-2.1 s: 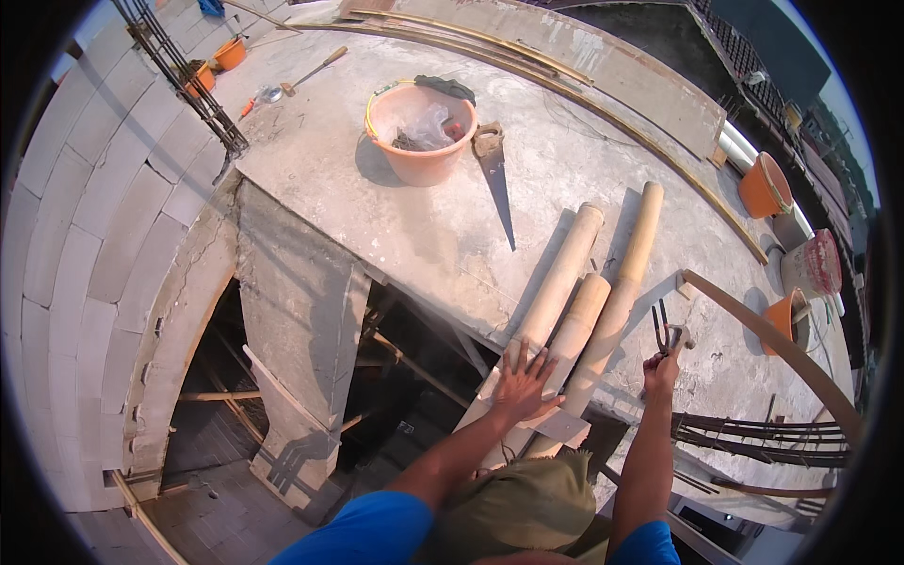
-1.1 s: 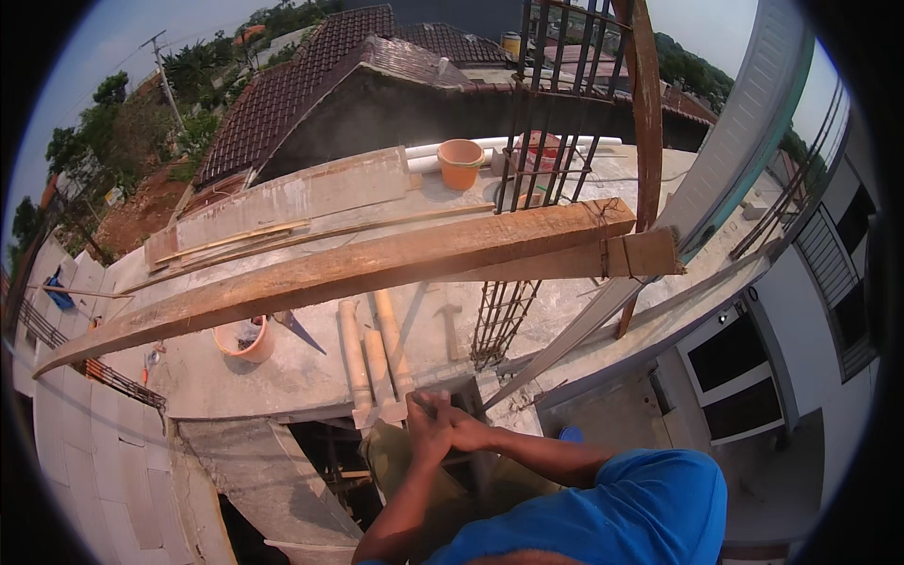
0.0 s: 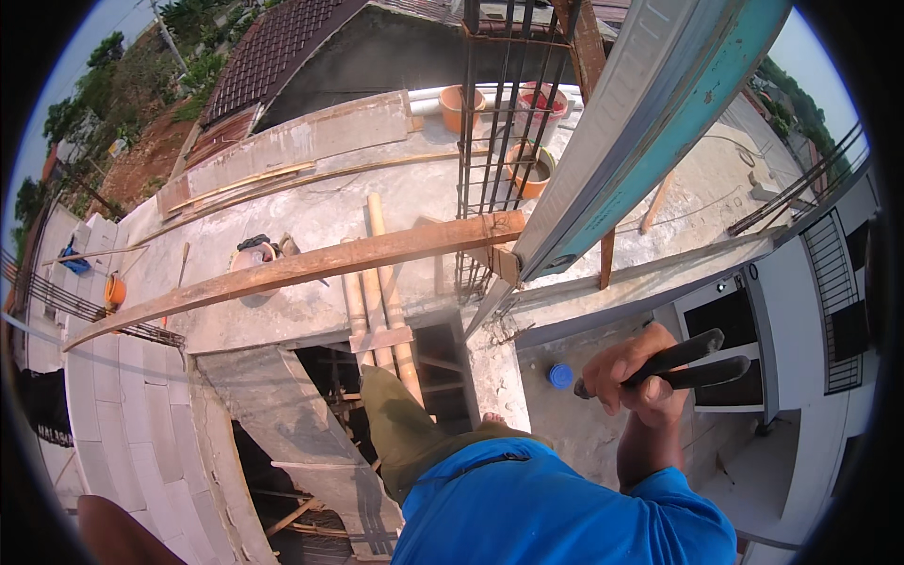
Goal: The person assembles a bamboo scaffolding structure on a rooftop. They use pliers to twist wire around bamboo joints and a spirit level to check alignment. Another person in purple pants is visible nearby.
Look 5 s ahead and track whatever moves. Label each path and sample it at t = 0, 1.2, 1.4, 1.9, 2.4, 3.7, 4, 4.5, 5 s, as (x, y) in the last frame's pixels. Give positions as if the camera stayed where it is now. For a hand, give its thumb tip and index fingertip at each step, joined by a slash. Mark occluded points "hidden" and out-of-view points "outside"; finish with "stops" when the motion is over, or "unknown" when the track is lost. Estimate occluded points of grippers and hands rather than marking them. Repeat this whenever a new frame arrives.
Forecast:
black long-handled pincer pliers: (661, 370) (359, 276) (354, 315) (469, 395) (467, 398) (524, 180) (518, 199) (551, 220) (570, 220)
right hand: (647, 407)/(613, 380) (329, 281)/(337, 288) (333, 315)/(360, 309) (476, 383)/(447, 389) (474, 392)/(435, 384) (510, 163)/(572, 149) (517, 185)/(601, 192) (550, 188)/(622, 195) (605, 237)/(659, 238)

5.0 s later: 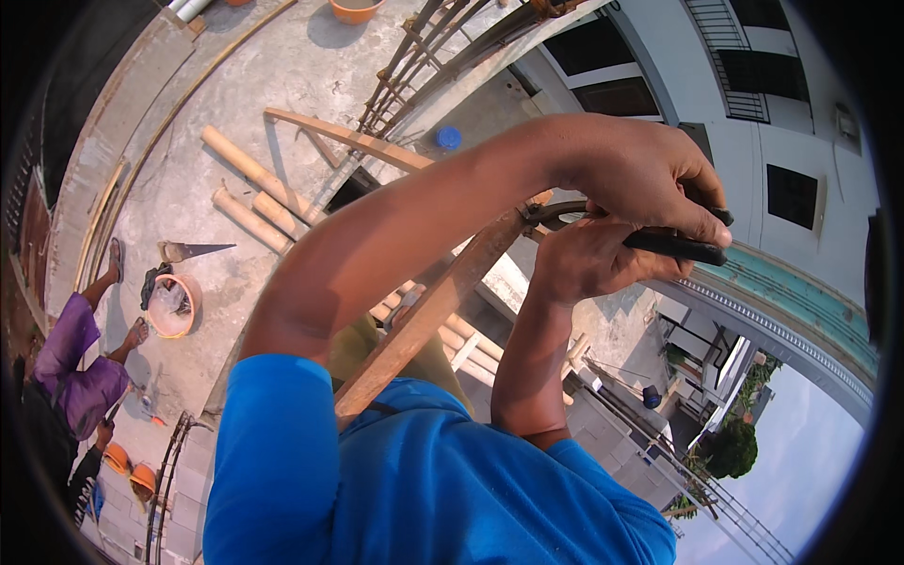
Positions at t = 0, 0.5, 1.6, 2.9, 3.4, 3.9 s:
black long-handled pincer pliers: (633, 230) (617, 187) (628, 69) (614, 167) (610, 211) (621, 218)
left hand: (717, 245)/(699, 222) (717, 258)/(682, 235) (679, 78)/(642, 54) (720, 89)/(687, 74) (755, 173)/(706, 160) (757, 242)/(709, 221)
right hand: (660, 245)/(686, 225) (638, 159)/(615, 143) (527, 122)/(561, 100) (591, 134)/(591, 123) (630, 190)/(614, 145) (647, 207)/(645, 175)

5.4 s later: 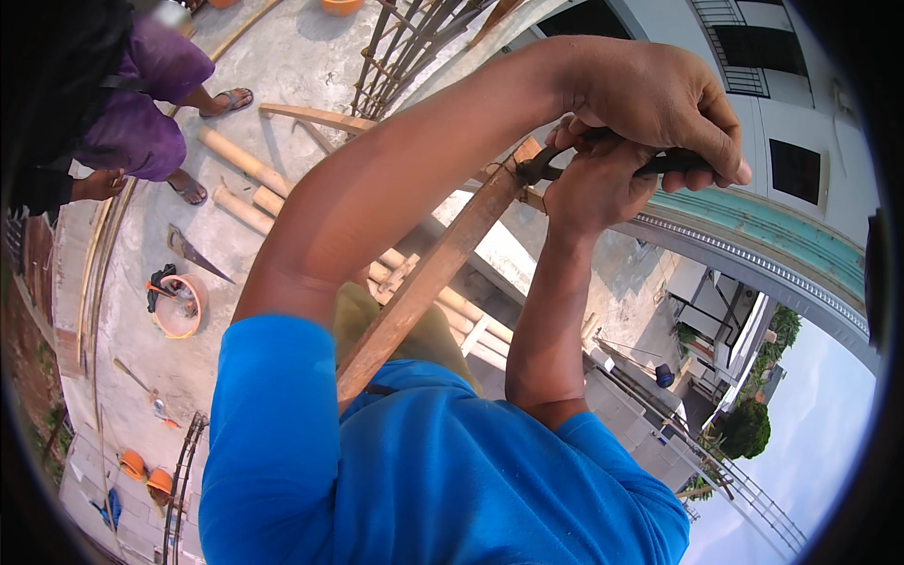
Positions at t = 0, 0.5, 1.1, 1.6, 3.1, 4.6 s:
black long-handled pincer pliers: (607, 153) (610, 161) (590, 162) (573, 163) (616, 164) (438, 78)
left hand: (739, 191)/(707, 192) (733, 205)/(704, 196) (737, 160)/(711, 143) (757, 140)/(703, 130) (753, 135)/(705, 139) outside/(350, 23)
right hand: (661, 133)/(607, 129) (658, 170)/(634, 142) (638, 200)/(646, 149) (633, 149)/(626, 107) (620, 133)/(595, 116) (420, 90)/(418, 85)

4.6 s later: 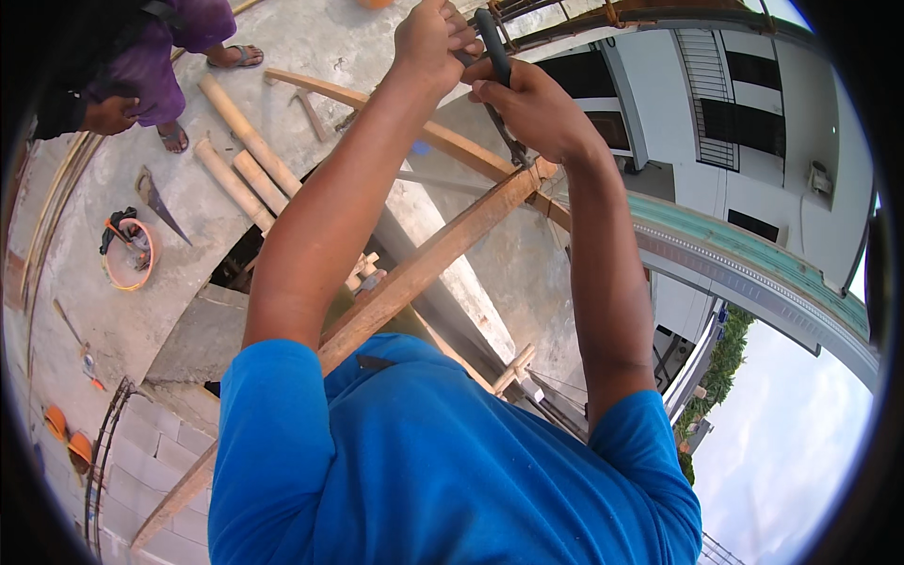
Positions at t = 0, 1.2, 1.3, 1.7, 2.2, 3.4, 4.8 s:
black long-handled pincer pliers: (494, 85) (442, 132) (437, 131) (431, 146) (435, 140) (414, 125) (406, 144)
left hand: outside/(439, 14) (408, 107)/(432, 87) (402, 107)/(429, 92) (381, 134)/(399, 122) (380, 140)/(379, 143) (374, 115)/(381, 104) (359, 154)/(362, 135)
right hand: (482, 88)/(475, 85) (432, 196)/(453, 156) (425, 234)/(446, 196) (424, 243)/(440, 230) (432, 236)/(441, 202) (425, 127)/(430, 106) (402, 150)/(408, 128)

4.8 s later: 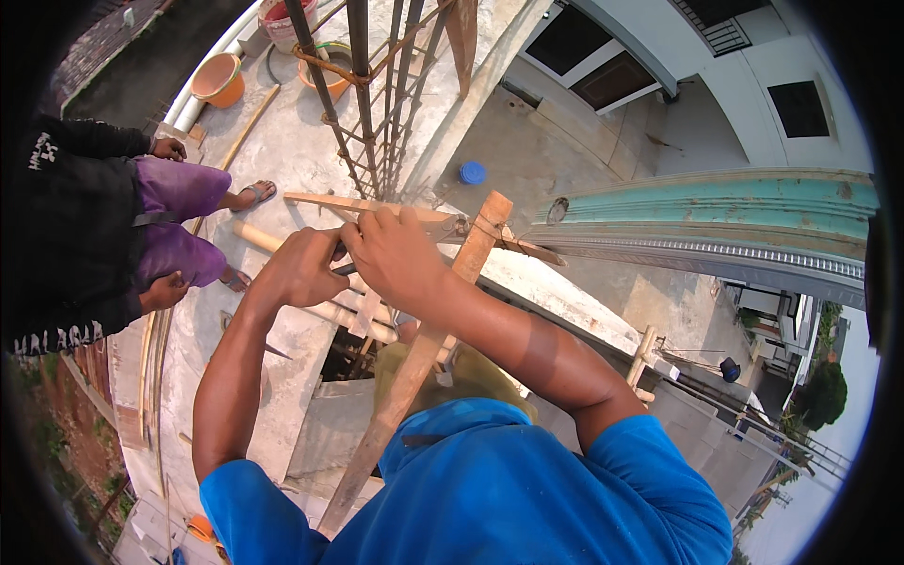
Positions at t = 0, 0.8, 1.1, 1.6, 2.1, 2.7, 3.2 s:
black long-handled pincer pliers: (374, 250) (376, 240) (384, 265) (390, 264) (367, 240) (378, 226) (375, 210)
left hand: (341, 279)/(338, 259) (336, 266)/(343, 231) (353, 300)/(349, 263) (358, 286)/(348, 265) (352, 283)/(345, 261) (331, 237)/(342, 206) (340, 213)/(354, 176)
right hand: (371, 258)/(366, 238) (368, 244)/(368, 230) (372, 269)/(375, 262) (371, 268)/(377, 269) (362, 251)/(349, 226) (364, 244)/(370, 232) (366, 220)/(368, 197)

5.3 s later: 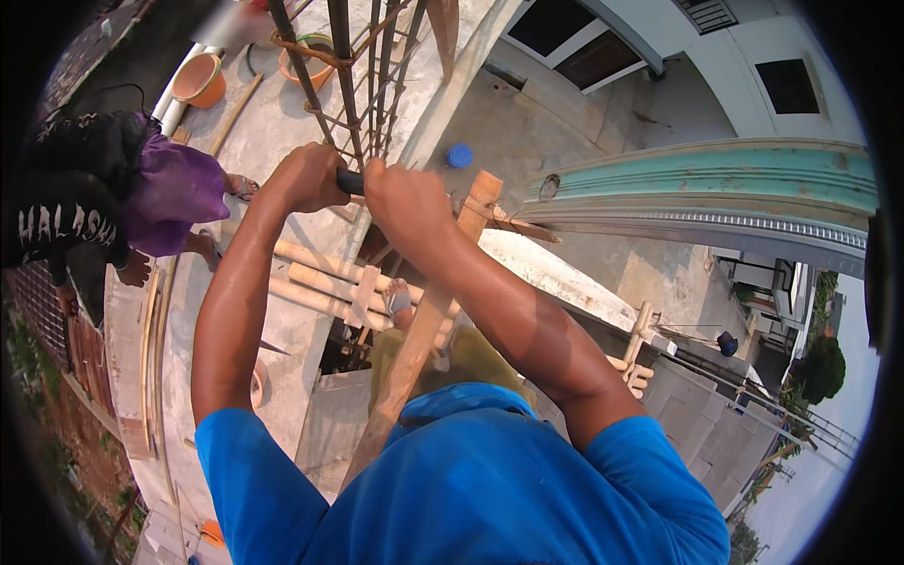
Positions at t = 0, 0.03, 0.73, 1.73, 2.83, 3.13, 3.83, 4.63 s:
black long-handled pincer pliers: (370, 185) (371, 186) (380, 188) (358, 214) (613, 346) (635, 326) (619, 336) (590, 336)
left hand: (337, 194)/(334, 181) (338, 194)/(334, 180) (333, 192)/(336, 172) (341, 248)/(323, 212) (553, 364)/(535, 349) (469, 212)/(466, 208) (461, 198)/(461, 197) (436, 176)/(422, 184)
right hand: (382, 191)/(386, 183) (382, 191)/(385, 183) (384, 185)/(389, 183) (362, 217)/(380, 212) (616, 332)/(596, 348) (632, 317)/(621, 327) (619, 320)/(611, 336) (584, 326)/(582, 338)

